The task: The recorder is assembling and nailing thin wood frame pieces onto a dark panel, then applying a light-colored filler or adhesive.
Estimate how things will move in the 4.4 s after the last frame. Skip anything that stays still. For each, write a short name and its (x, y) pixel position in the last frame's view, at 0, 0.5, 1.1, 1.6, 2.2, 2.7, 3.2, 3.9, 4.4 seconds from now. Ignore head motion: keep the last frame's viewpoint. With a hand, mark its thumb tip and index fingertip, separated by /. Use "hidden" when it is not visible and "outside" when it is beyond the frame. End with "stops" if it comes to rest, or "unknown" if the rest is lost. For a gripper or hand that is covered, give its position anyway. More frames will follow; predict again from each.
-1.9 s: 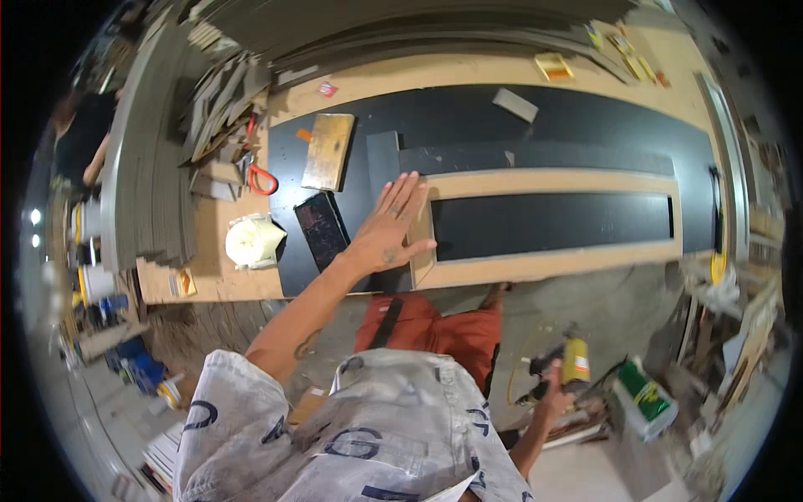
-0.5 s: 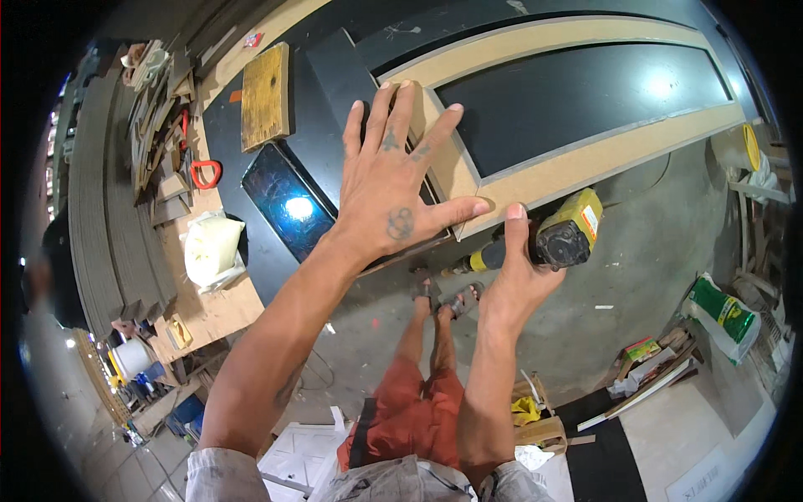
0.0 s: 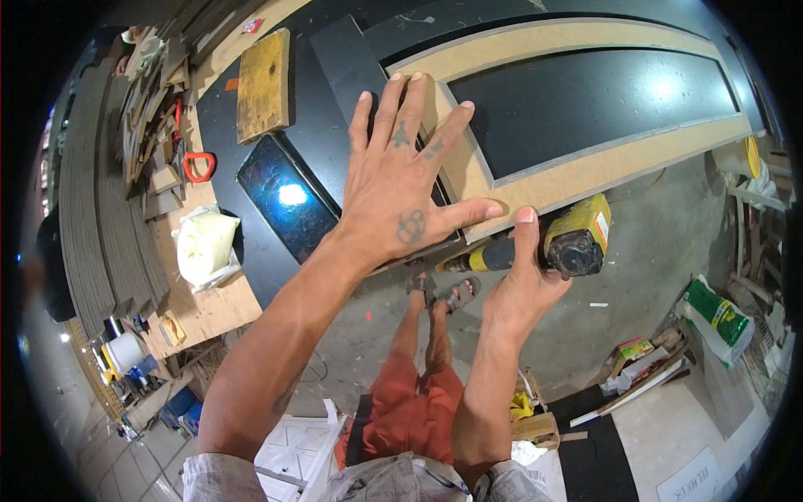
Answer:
yellow pneumatic nail gun: (562, 241) (557, 241) (511, 296) (455, 299) (464, 302) (467, 301) (531, 380) (736, 286) hidden
rectangular wooden frame: (596, 107) (597, 106) (540, 92) (488, 69) (490, 70) (492, 71) (600, 86) (618, 97) (569, 115)
right hand: (531, 212)/(546, 213) (526, 213)/(538, 213) (479, 310)/(500, 291) (446, 306)/(474, 278) (453, 317)/(476, 281) (455, 325)/(480, 288) (516, 396)/(545, 378) (733, 288)/(735, 284) unknown

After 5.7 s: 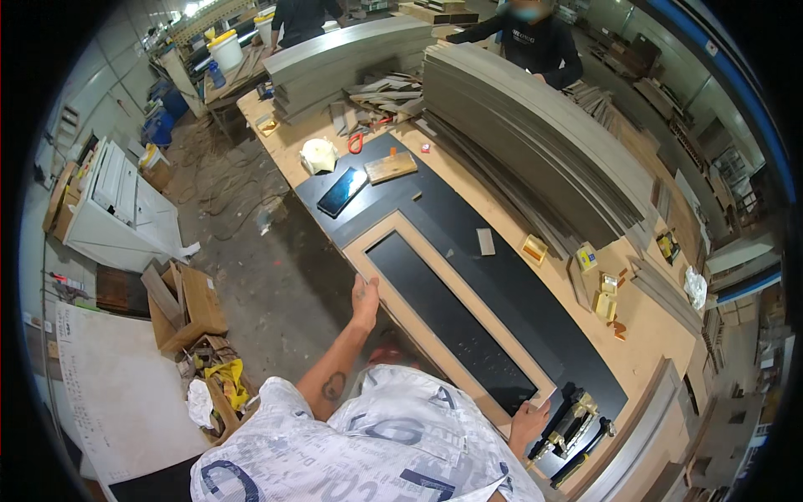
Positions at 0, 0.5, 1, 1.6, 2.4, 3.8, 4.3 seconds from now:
left hand: (375, 276)/(365, 270) (371, 265)/(360, 266) (363, 279)/(365, 277) (358, 312)/(359, 313) (372, 340)/(368, 335) stops
right hand: (527, 405)/(551, 401) (499, 425)/(531, 413) (497, 439)/(519, 424) (501, 437)/(520, 424) (557, 478)/(559, 479) (572, 469)/(565, 479) (533, 433)/(544, 433)

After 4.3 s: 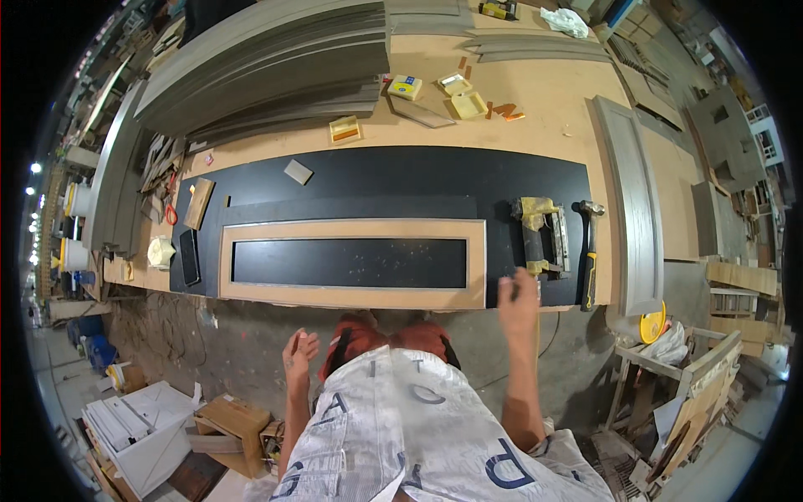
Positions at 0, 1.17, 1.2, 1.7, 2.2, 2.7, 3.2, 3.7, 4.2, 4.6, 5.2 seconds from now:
left hand: (302, 334)/(305, 330) (194, 278)/(215, 263) (182, 279)/(204, 255) (72, 233)/(80, 178) (74, 257)/(89, 201) (76, 268)/(101, 218) (99, 237)/(101, 224) (123, 253)/(130, 248) (113, 302)/(123, 308) (116, 289)/(127, 293) (122, 282)/(133, 282)
right hand: (507, 282)/(520, 272) (324, 53)/(342, 27) (314, 37)/(333, 11) (118, 220)/(114, 187) (122, 274)/(125, 237) (127, 256)/(128, 248) (134, 261)/(144, 254) (252, 59)/(267, 78) (300, 22)/(310, 43) (306, 27)/(313, 45) (267, 46)/(285, 47)

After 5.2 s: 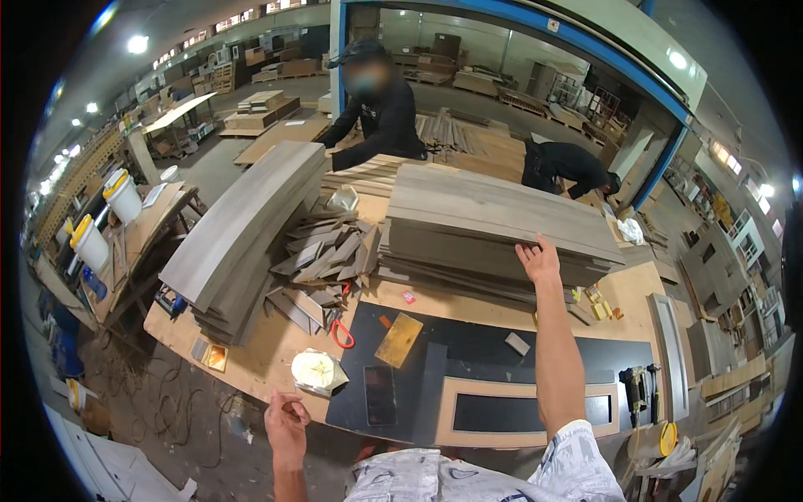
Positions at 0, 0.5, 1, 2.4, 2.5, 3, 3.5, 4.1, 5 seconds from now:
left hand: (269, 391)/(295, 400) (258, 405)/(281, 410) (281, 397)/(298, 399) (383, 372)/(368, 361) (379, 375)/(368, 362) (407, 369)/(404, 355) (469, 370)/(467, 359) (574, 395)/(566, 386) (623, 391)/(622, 383)
right hand: (538, 233)/(533, 236) (542, 240)/(536, 240) (459, 304)/(456, 302) (403, 411)/(382, 356) (405, 409)/(382, 357) (426, 409)/(407, 358) (468, 410)/(470, 361) (546, 433)/(577, 385) (587, 424)/(615, 380)

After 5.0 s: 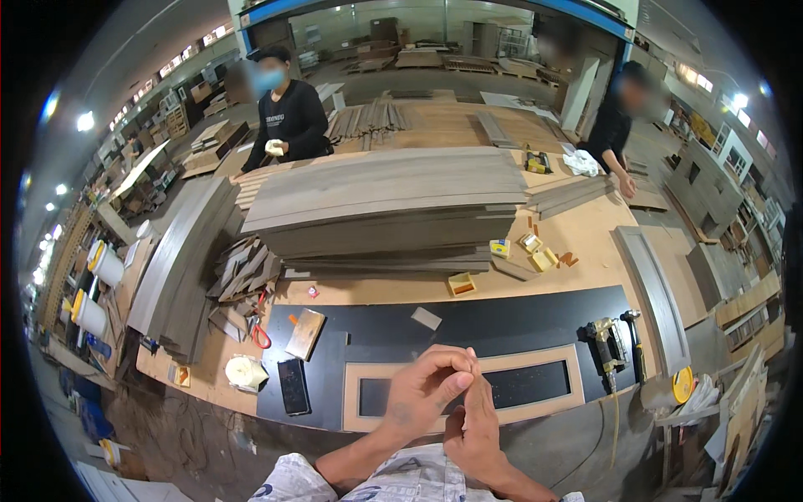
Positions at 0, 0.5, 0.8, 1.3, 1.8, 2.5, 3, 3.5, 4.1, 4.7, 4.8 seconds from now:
rectangular wooden frame: (483, 388) (483, 388) (483, 388) (483, 388) (483, 388) (483, 388) (483, 388) (483, 388) (483, 388) (466, 393) (467, 390)
left hand: (468, 379)/(470, 368) (417, 381)/(416, 366) (402, 364)/(408, 361) (380, 351)/(375, 325) (403, 389)/(439, 387) (415, 371)/(455, 395) (331, 367)/(367, 356) (320, 333)/(327, 343) (390, 365)/(390, 359) (356, 397)/(339, 393) (361, 394)/(343, 391)
right hand: (457, 415)/(467, 361) (425, 410)/(423, 360) (413, 421)/(426, 353) (437, 421)/(447, 330) (411, 438)/(405, 387) (416, 443)/(417, 371) (357, 434)/(350, 413) (387, 387)/(386, 378) (559, 376)/(554, 383) (567, 383)/(578, 365) (570, 380)/(582, 362)

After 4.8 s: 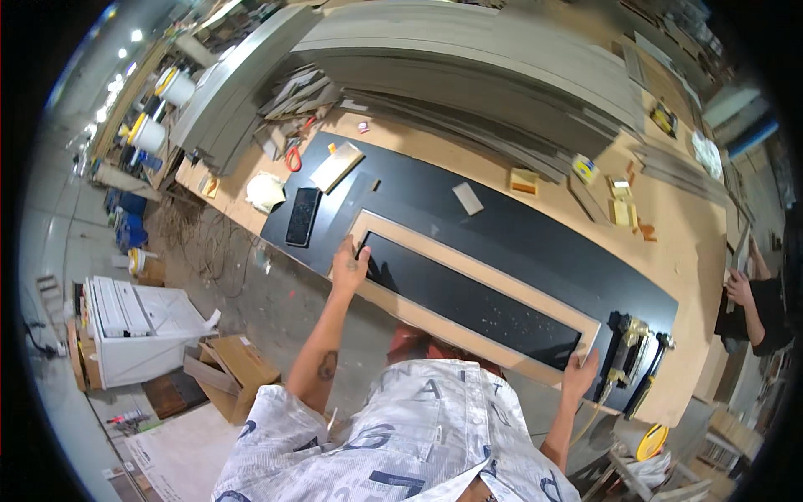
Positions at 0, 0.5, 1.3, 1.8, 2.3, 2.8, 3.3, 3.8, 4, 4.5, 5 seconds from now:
cream-colored glue piping bag: (265, 190) (257, 187) (254, 187) (321, 210) (322, 199) (364, 198) (378, 217) (347, 259) (369, 259) (346, 252) (348, 252)
left hand: (366, 250)/(351, 239) (274, 186)/(267, 190) (265, 181)/(269, 187) (269, 221)/(283, 231) (264, 232)/(261, 242) (267, 226)/(266, 239) stops
right hand: (575, 356)/(597, 347) (572, 339)/(589, 333) (398, 227)/(402, 220) (355, 177)/(327, 170) (383, 169)/(332, 167) (391, 172)/(380, 167) (408, 192)/(388, 187) (376, 234)/(344, 240) (378, 239)/(379, 245) (353, 254)/(355, 236) (354, 255)/(357, 238)

